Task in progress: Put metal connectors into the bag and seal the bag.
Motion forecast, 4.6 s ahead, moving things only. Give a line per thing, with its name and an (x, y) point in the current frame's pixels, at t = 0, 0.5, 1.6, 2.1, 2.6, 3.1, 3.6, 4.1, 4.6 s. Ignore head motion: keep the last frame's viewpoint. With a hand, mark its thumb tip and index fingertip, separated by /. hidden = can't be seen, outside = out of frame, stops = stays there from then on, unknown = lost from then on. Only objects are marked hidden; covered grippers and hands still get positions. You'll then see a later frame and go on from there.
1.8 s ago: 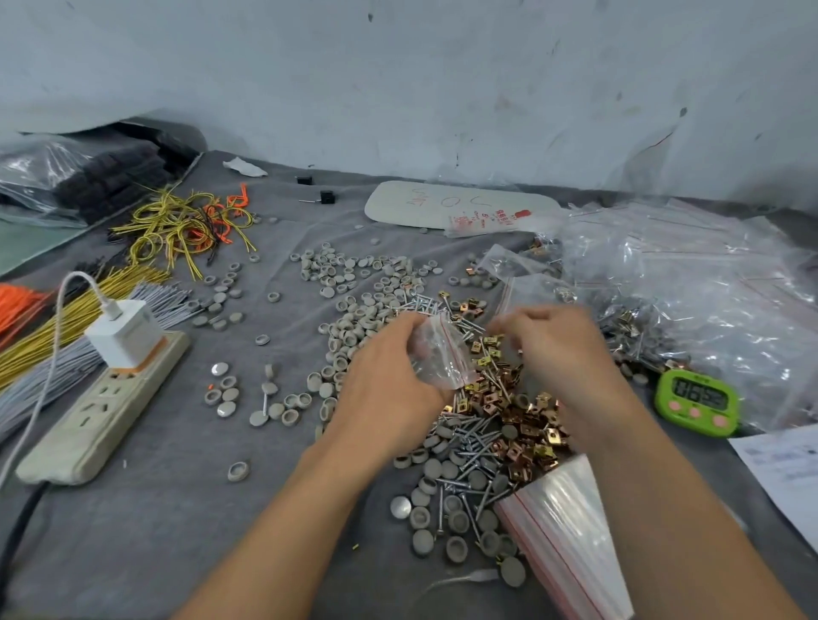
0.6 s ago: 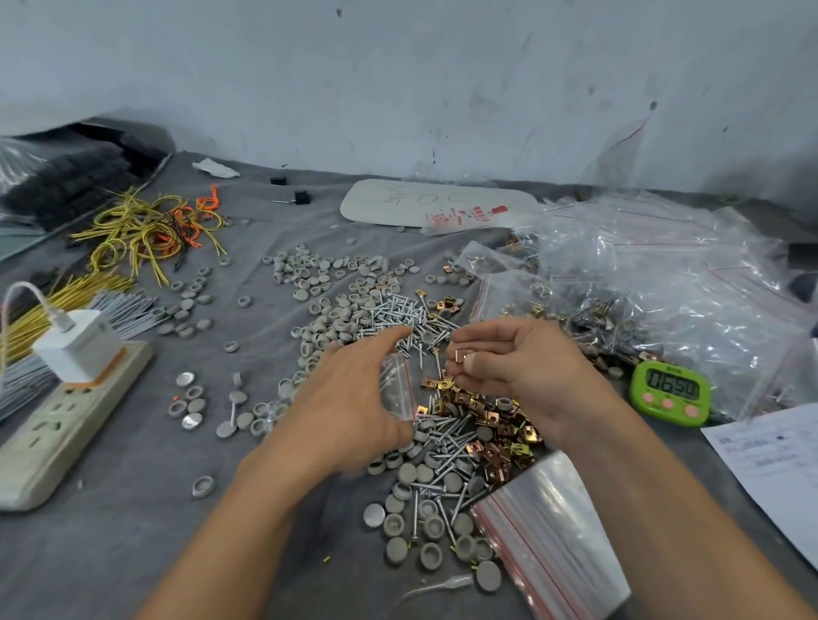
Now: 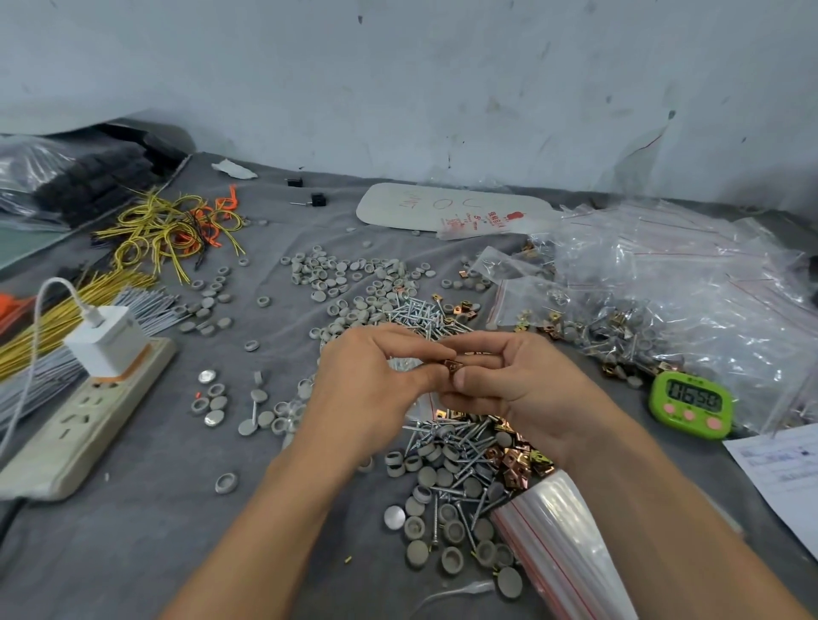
clear zip bag with red seal: (418, 403) (427, 405) hidden (431, 424) (425, 428) (428, 429) (421, 417) (426, 426) (415, 375)
small brass connector: (451, 367) (448, 361) (443, 371) (455, 368) (444, 383) (455, 383) (451, 359) (446, 364) (451, 355)
left hand: (450, 369)/(455, 352) (442, 361)/(454, 367) (443, 369)/(431, 401) (456, 369)/(446, 394) (443, 386)/(432, 420) (450, 374)/(443, 411) (444, 369)/(446, 366) (446, 377)/(447, 384) (461, 371)/(469, 350)
right hand: (450, 384)/(436, 353) (450, 373)/(437, 350) (445, 375)/(436, 366) (456, 381)/(449, 375) (443, 397)/(438, 381) (458, 390)/(451, 380) (444, 384)/(445, 383) (446, 366)/(452, 400) (456, 356)/(457, 379)

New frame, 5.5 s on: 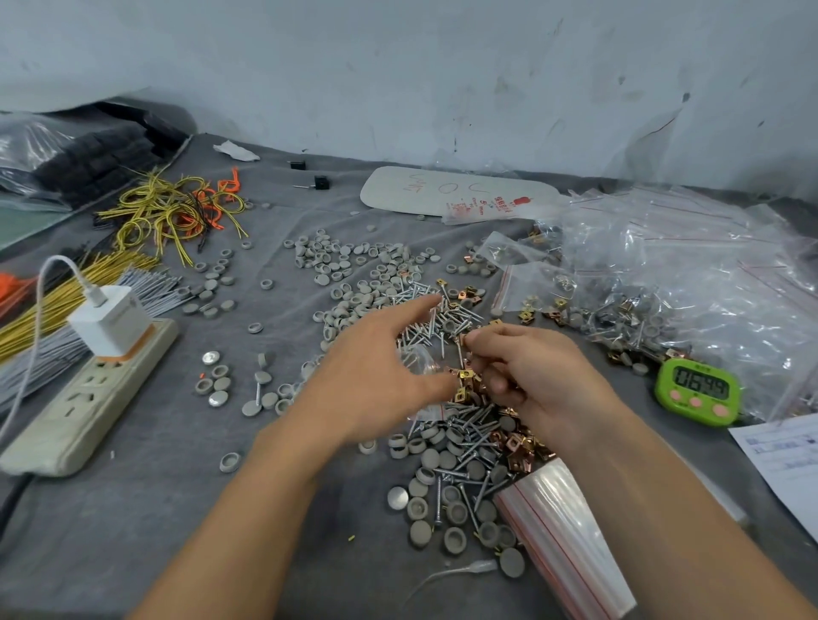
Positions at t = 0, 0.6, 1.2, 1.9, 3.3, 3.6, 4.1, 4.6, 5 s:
clear zip bag with red seal: (423, 371) (410, 348) (326, 284) (423, 328) (398, 354) (401, 354) (405, 345) (383, 311) (383, 313)
small brass connector: (464, 340) (417, 332) hidden hidden hidden hidden hidden hidden hidden
small brass connector: hidden hidden (482, 342) (438, 310) hidden hidden hidden hidden hidden
small brass connector: hidden hidden hidden hidden (438, 361) (427, 350) (414, 338) hidden hidden
left hand: (459, 386)/(450, 293) (424, 385)/(423, 282) (374, 302)/(297, 211) (454, 362)/(446, 299) (403, 375)/(400, 319) (418, 371)/(406, 322) (432, 380)/(422, 325) (412, 342)/(390, 285) (415, 336)/(389, 282)
right hand: (466, 344)/(465, 350) (429, 333)/(414, 343) (511, 375)/(478, 362) (446, 313)/(430, 291) (435, 368)/(429, 362) (430, 372)/(417, 340) (409, 350)/(406, 323) (453, 377)/(439, 373) (487, 356)/(468, 336)

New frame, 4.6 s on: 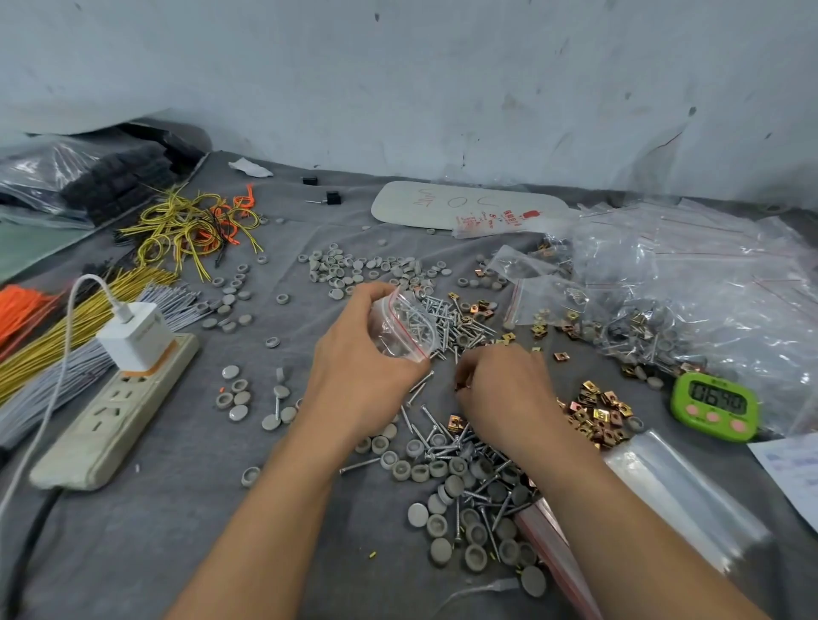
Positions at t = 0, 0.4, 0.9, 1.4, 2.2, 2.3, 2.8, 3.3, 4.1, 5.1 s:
clear zip bag with red seal: (401, 327) (401, 329) (402, 331) (409, 338) (415, 343) (417, 345) (423, 350) (428, 356) (426, 360) (414, 381)
small brass connector: hidden hidden hidden hidden (497, 355) (489, 351) (471, 341) (464, 343) (450, 342) (447, 362)
left hand: (429, 357)/(408, 301) (433, 351)/(407, 299) (428, 357)/(407, 297) (426, 362)/(414, 302) (427, 371)/(422, 305) (424, 375)/(420, 304) (429, 378)/(428, 309) (441, 379)/(433, 311) (442, 385)/(434, 315) (413, 439)/(428, 315)
right hand: (468, 391)/(455, 387) (502, 370)/(482, 351) (526, 380)/(510, 375) (496, 384)/(487, 380) (498, 355)/(503, 354) (485, 362)/(482, 353) (469, 353)/(460, 338) (466, 355)/(448, 340) (454, 347)/(443, 352) (449, 378)/(441, 386)

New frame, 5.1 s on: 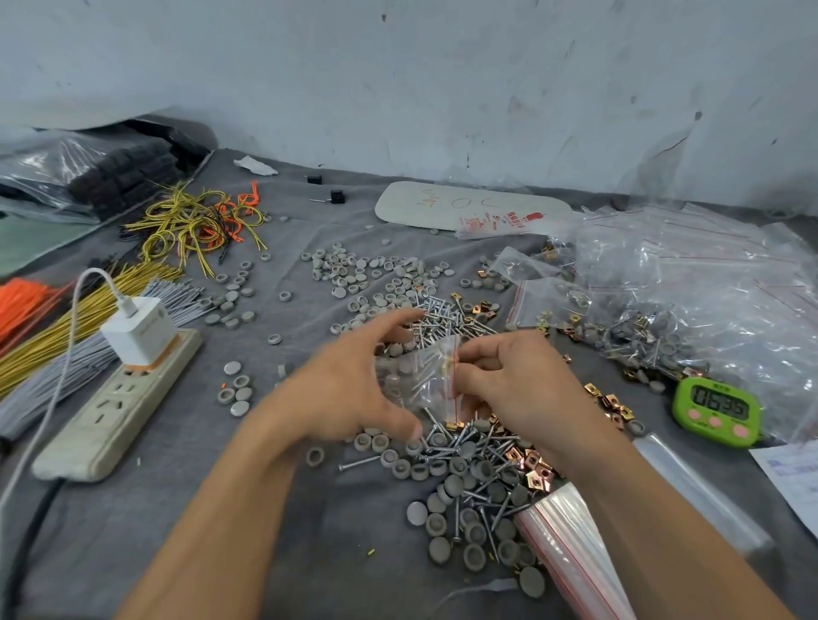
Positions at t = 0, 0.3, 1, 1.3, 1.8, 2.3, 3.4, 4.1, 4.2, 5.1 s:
clear zip bag with red seal: (415, 380) (392, 387) (448, 377) (420, 330) (418, 332) (420, 335) (434, 349) (435, 355) (430, 349) (403, 391)
small brass connector: (449, 362) (437, 384) (476, 368) hidden hidden hidden hidden hidden hidden hidden
small brass connector: hidden hidden hidden hidden hidden hidden (492, 349) (443, 350) hidden hidden
left hand: (414, 438)/(430, 314) (335, 316)/(340, 300) (467, 422)/(458, 314) (447, 358)/(420, 302) (441, 356)/(413, 298) (436, 356)/(415, 299) (443, 375)/(427, 305) (443, 394)/(442, 306) (439, 392)/(439, 302) (373, 329)/(371, 333)
right hand: (451, 377)/(442, 386) (434, 362)/(454, 396) (479, 369)/(454, 334) (532, 355)/(499, 329) (545, 370)/(523, 371) (521, 371)/(502, 365) (491, 364)/(486, 345) (441, 359)/(429, 339) (434, 344)/(417, 326) (454, 347)/(464, 309)

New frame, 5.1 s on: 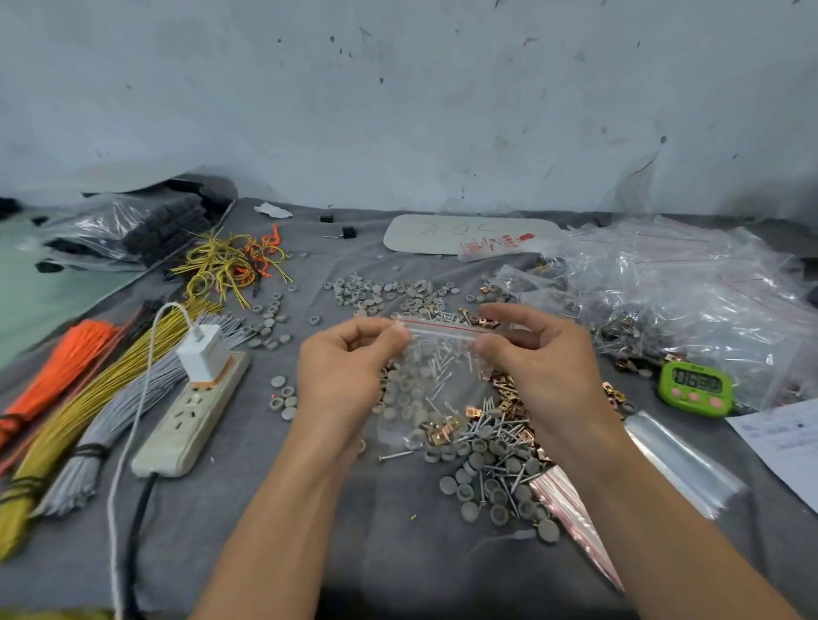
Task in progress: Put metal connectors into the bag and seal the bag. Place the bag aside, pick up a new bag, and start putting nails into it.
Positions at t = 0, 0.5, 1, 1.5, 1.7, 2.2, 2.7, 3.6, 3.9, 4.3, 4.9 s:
clear zip bag with red seal: (431, 380) (425, 389) (427, 392) (443, 385) (450, 386) (442, 385) (436, 384) (452, 377) (495, 339) (467, 304) (603, 312)
left hand: (403, 332)/(403, 335) (425, 350)/(427, 345) (430, 343)/(430, 339) (451, 335)/(451, 336) (457, 335)/(455, 336) (439, 334)/(437, 341) (413, 321)/(421, 334) (456, 316)/(456, 327) (494, 384)/(498, 364) (468, 340)/(468, 333) (599, 355)/(608, 337)
right hand: (469, 342)/(474, 311) (456, 343)/(464, 310) (438, 350)/(437, 347) (449, 338)/(449, 333) (454, 340)/(457, 335) (453, 346)/(461, 343) (459, 341)/(459, 340) (453, 335)/(453, 339) (518, 302)/(507, 304) (468, 360)/(467, 350) (617, 344)/(614, 333)

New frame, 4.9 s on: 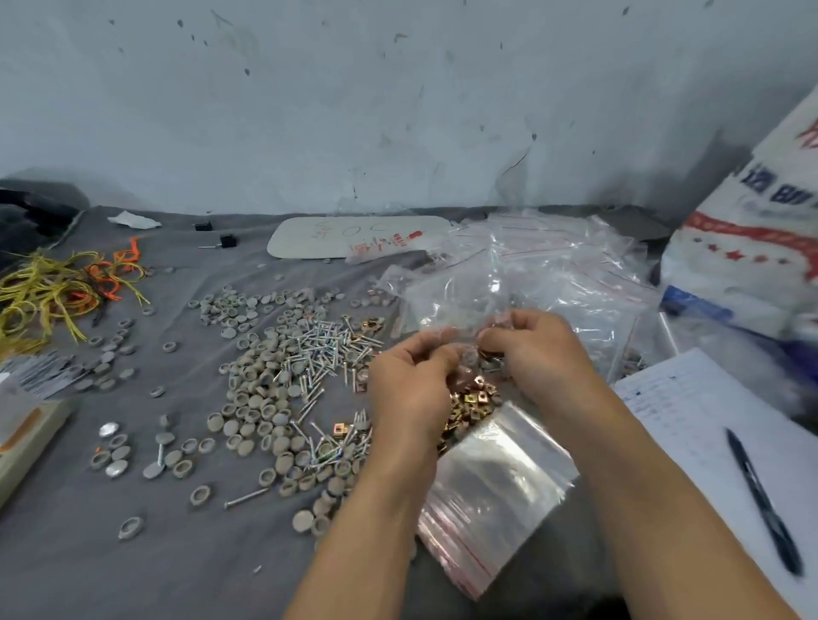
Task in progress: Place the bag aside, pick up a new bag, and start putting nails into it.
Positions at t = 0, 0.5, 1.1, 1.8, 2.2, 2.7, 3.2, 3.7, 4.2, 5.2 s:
clear zip bag with red seal: (454, 311) (589, 319) (539, 284) stops
clear zip bag with red seal: (495, 496) (495, 496) (495, 496) (498, 502) (501, 505) (480, 500) (505, 423) (391, 412) (347, 389) (340, 432)
left hand: (455, 355)/(460, 335) (563, 388)/(563, 323) (508, 463)/(510, 440) (498, 548)/(503, 477) (494, 544)/(499, 507) (469, 446)/(476, 461) (492, 492)/(499, 478) (327, 342)/(368, 367) (301, 394)/(301, 403) (334, 383)/(312, 424)
right hand: (473, 340)/(466, 331) (631, 328)/(627, 325) (539, 298)/(549, 268) (477, 392)/(447, 395) (482, 441)/(455, 435) (470, 428)/(473, 448) (549, 330)/(522, 320) (391, 396)/(395, 410) (356, 384)/(370, 335) (314, 420)/(300, 445)

